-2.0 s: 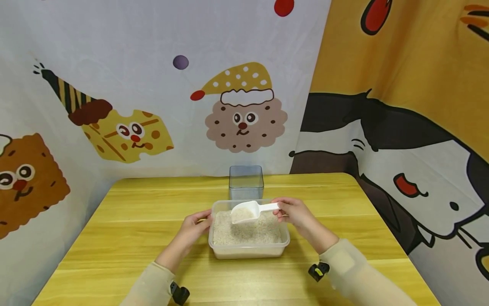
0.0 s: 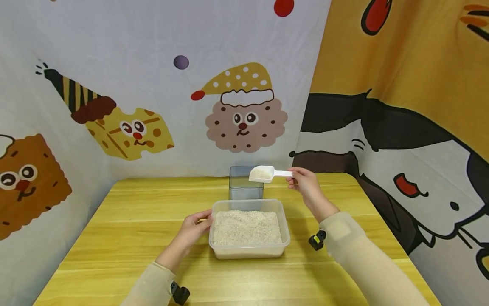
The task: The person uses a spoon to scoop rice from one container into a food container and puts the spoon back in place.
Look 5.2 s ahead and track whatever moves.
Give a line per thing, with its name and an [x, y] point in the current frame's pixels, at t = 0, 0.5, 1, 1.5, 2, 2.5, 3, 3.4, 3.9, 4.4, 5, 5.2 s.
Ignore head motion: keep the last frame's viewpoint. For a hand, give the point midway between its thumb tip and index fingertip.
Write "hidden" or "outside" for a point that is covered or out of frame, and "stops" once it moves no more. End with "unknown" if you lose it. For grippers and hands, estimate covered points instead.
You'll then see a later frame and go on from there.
white plastic scoop: [267, 173] [266, 172] [265, 172] [262, 174] [262, 173] [263, 175] [261, 182] [260, 192] [262, 210] [257, 216] [248, 220] [244, 221]
right hand: [292, 171] [291, 169] [287, 167] [278, 171] [283, 168] [289, 173] [287, 179] [286, 187] [281, 200] [273, 208] [263, 211] [262, 211]

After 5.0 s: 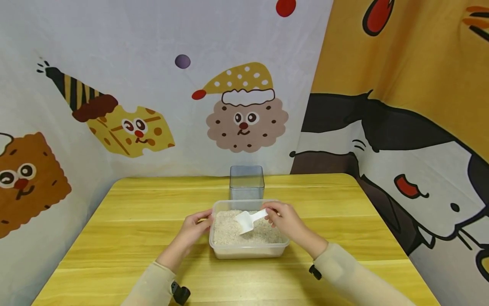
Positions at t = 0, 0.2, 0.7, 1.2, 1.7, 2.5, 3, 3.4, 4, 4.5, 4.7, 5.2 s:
white plastic scoop: [248, 220] [245, 221] [240, 221] [240, 220] [242, 215] [250, 207] [253, 201] [256, 190] [263, 176] [267, 173] stops
right hand: [264, 211] [262, 210] [256, 212] [259, 211] [266, 205] [275, 201] [279, 196] [283, 189] [289, 175] [292, 170] stops

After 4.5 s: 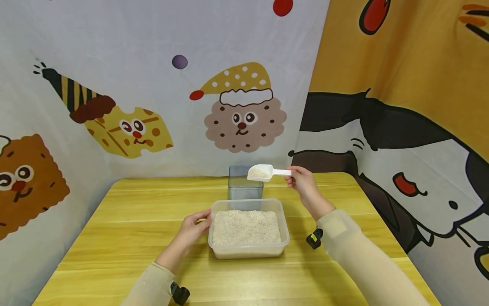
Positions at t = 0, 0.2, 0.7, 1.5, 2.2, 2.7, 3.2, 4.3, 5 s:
white plastic scoop: [266, 173] [266, 172] [267, 172] [265, 172] [261, 175] [262, 173] [263, 176] [247, 213] [239, 221]
right hand: [291, 170] [291, 169] [291, 166] [283, 164] [276, 170] [286, 168] [290, 173] [265, 206] [255, 215]

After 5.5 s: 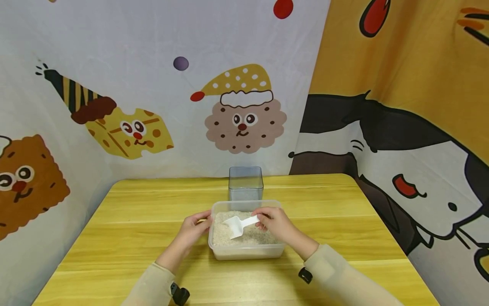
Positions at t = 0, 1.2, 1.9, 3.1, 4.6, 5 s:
white plastic scoop: [238, 225] [241, 218] [245, 213] [249, 196] [259, 178] [261, 175]
right hand: [254, 217] [264, 207] [270, 204] [275, 191] [284, 176] [285, 172]

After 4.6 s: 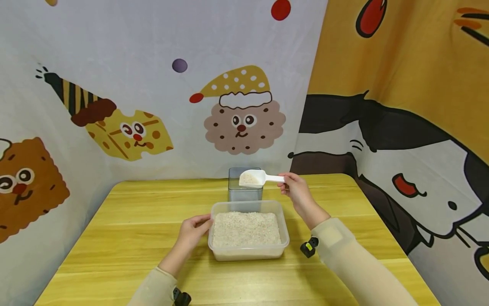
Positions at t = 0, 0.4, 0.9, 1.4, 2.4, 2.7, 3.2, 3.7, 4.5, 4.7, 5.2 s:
white plastic scoop: [258, 178] [260, 176] [260, 177] [258, 177] [256, 176] [258, 183] [256, 204] [255, 216] [256, 227] [255, 229] [248, 231]
right hand: [283, 176] [285, 173] [283, 172] [277, 171] [280, 172] [284, 178] [279, 194] [274, 205] [271, 214] [270, 216] [265, 220]

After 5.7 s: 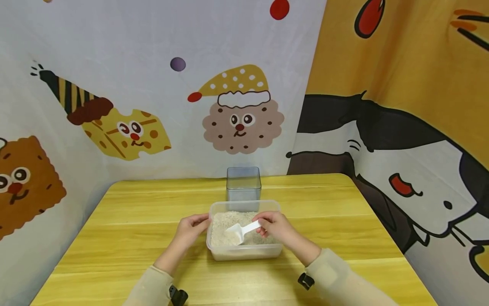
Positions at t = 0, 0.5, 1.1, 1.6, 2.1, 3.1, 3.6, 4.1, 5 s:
white plastic scoop: [240, 232] [237, 231] [238, 225] [241, 221] [245, 217] [249, 208] [252, 193] [255, 180] [262, 175]
right hand: [257, 222] [254, 222] [260, 214] [265, 211] [269, 208] [274, 202] [278, 191] [281, 179] [286, 171]

